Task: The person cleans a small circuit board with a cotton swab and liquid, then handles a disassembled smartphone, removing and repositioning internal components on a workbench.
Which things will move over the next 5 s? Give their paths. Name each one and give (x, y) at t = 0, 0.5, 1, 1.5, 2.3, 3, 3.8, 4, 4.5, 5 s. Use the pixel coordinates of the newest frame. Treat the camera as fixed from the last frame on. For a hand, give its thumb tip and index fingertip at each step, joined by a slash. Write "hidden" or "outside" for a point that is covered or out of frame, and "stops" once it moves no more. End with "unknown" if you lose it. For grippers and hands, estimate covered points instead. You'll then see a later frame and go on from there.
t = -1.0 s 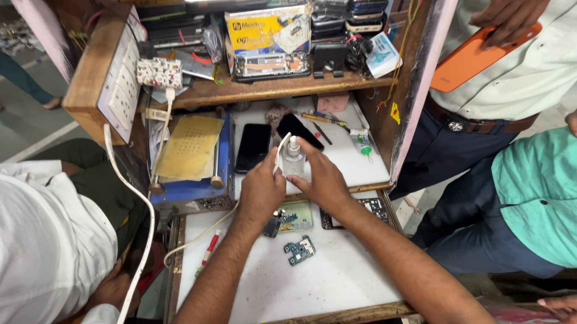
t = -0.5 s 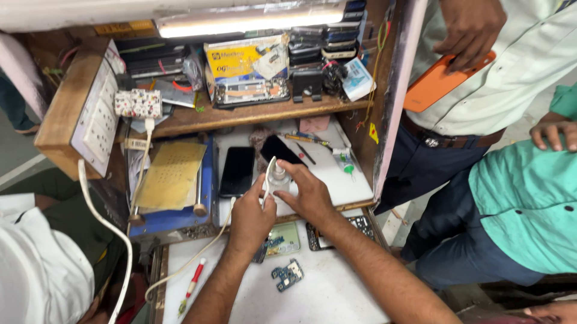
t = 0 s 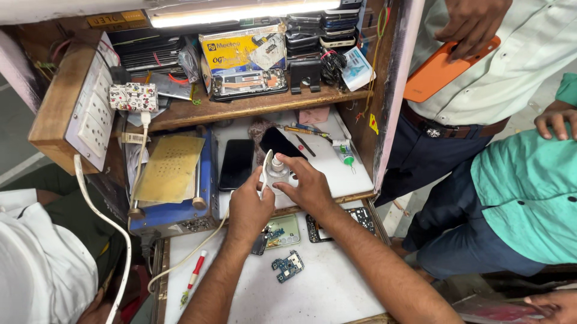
small blue circuit board: (288, 266) (288, 266) (288, 266) (288, 266) (306, 234) (303, 236) (310, 236) (312, 236) (309, 239) (309, 241)
white cleaning brush: (265, 171) (267, 171) (274, 235) (278, 243) (286, 259) (315, 266) (327, 269) (323, 261) (321, 254) (320, 251)
left hand: (267, 188)/(260, 165) (269, 189)/(261, 165) (278, 247)/(268, 226) unknown
right hand: (275, 189)/(279, 154) (275, 187)/(280, 153) (293, 182)/(294, 147) (323, 201)/(309, 190) (323, 226)/(310, 221) (321, 231)/(312, 222) (326, 228)/(319, 225) (329, 227)/(320, 226) (336, 222)/(318, 228) (338, 221)/(318, 228)

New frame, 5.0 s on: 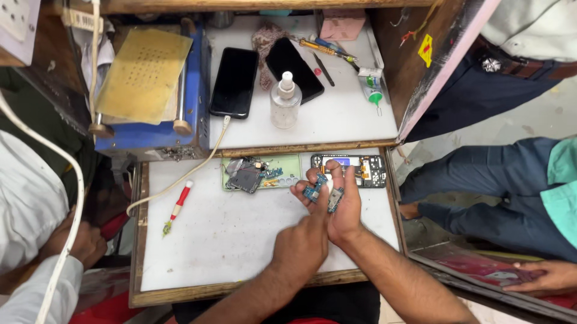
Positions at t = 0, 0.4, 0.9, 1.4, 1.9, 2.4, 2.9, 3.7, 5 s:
white cleaning brush: (326, 193) (326, 207) (326, 202) (328, 202) (306, 200) (318, 184) (325, 182) (320, 200) (326, 194)
left hand: (321, 232)/(321, 196) (318, 233)/(323, 198) (318, 229)/(323, 193) (321, 235)/(323, 199) (302, 234)/(303, 199) (311, 223)/(312, 188) (315, 223)/(318, 187) (306, 231)/(313, 194) (317, 224)/(318, 194)
right hand: (356, 165)/(330, 169) (360, 161)/(331, 166) (360, 161)/(330, 166) (359, 164)/(329, 170) (366, 162)/(335, 160) (358, 164)/(328, 160) (356, 166)/(326, 162) (358, 159)/(328, 156) (360, 160)/(331, 157)

